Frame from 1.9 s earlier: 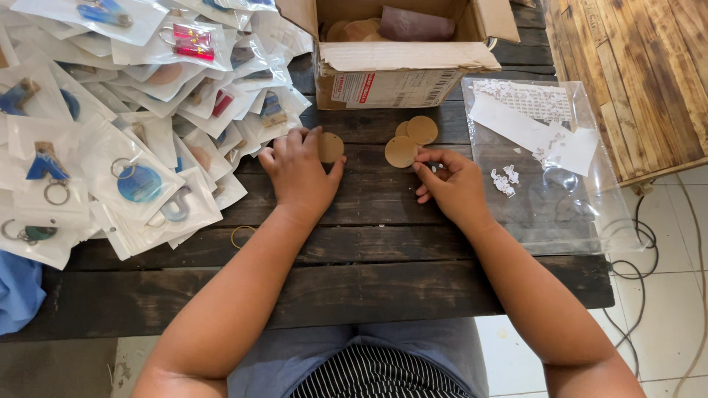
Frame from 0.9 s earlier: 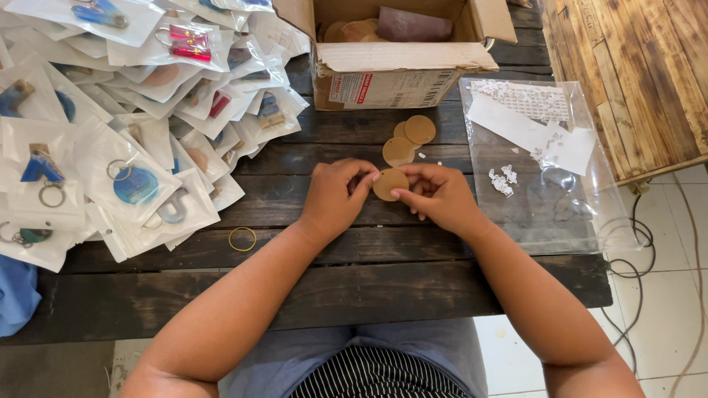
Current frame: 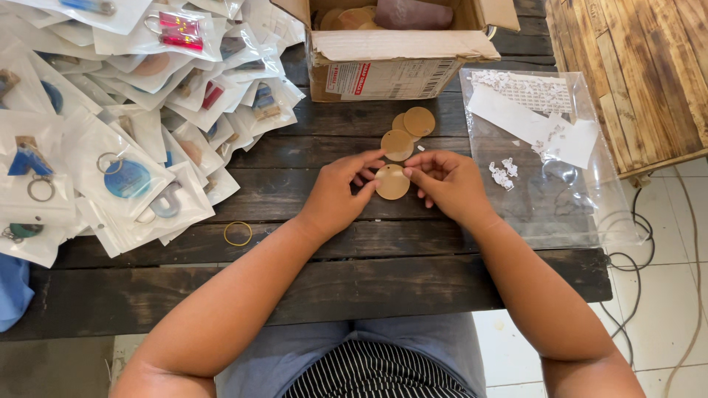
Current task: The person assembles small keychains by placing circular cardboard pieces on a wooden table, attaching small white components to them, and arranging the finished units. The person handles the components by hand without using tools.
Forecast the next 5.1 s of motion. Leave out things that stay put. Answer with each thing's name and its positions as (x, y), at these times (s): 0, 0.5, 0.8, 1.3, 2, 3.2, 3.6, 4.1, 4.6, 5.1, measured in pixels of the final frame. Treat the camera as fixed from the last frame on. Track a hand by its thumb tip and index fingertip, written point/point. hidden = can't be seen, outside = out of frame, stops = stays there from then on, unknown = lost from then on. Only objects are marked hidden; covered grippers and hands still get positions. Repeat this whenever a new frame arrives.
small white sticker piece: hidden hidden hidden (505, 162) (513, 142) (514, 142) (514, 141) (494, 134) (396, 184) (393, 182)
left hand: (378, 183)/(384, 149) (390, 208)/(394, 169) (391, 211)/(394, 172) (390, 211)/(395, 173) (390, 211)/(394, 175) (390, 211)/(394, 175) (391, 210)/(395, 174) (390, 210)/(394, 174) (394, 200)/(391, 171) (392, 185)/(391, 177)
right hand: (409, 174)/(410, 165) (413, 182)/(414, 171) (518, 160)/(520, 161) (509, 168)/(510, 166) (517, 153)/(514, 147) (523, 144)/(522, 146) (521, 142)/(516, 140) (492, 143)/(493, 132) (401, 190)/(402, 179) (399, 186)/(398, 174)

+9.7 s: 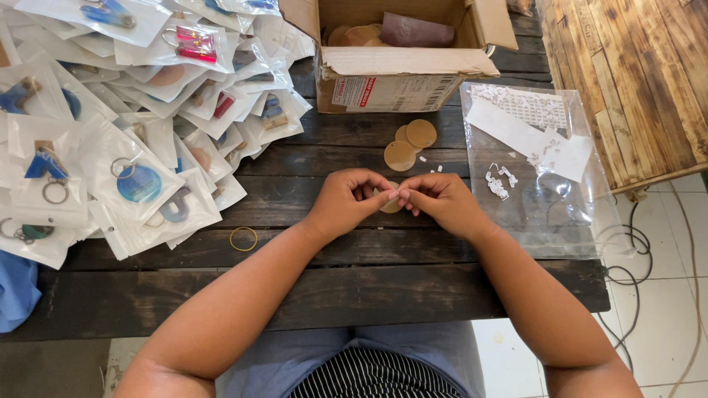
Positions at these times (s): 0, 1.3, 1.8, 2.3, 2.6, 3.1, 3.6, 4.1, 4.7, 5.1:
small white sticker piece: (396, 193) (395, 194) (395, 194) (395, 193) (394, 193) (394, 192) (394, 191) (394, 188) (423, 156) (391, 184)
left hand: (393, 196)/(392, 190) (393, 196)/(393, 187) (392, 195)/(392, 188) (393, 195)/(393, 187) (393, 195)/(393, 186) (391, 193)/(392, 183) (391, 193)/(392, 183) (391, 188)/(391, 181) (387, 184)/(387, 180) (386, 181)/(388, 177)
right hand: (402, 194)/(397, 193) (400, 196)/(396, 191) (400, 196)/(395, 191) (400, 195)/(395, 192) (399, 195)/(395, 191) (399, 194)/(395, 189) (399, 194)/(394, 188) (400, 188)/(395, 181) (433, 160)/(426, 145) (401, 184)/(397, 179)

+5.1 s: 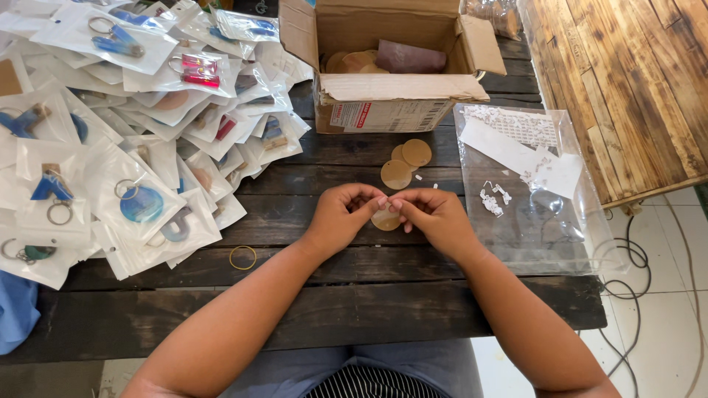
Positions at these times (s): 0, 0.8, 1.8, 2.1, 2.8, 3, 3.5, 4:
small white sticker piece: (387, 203) (388, 206) (388, 206) (389, 208) (388, 210) (388, 210) (383, 213) (378, 215)

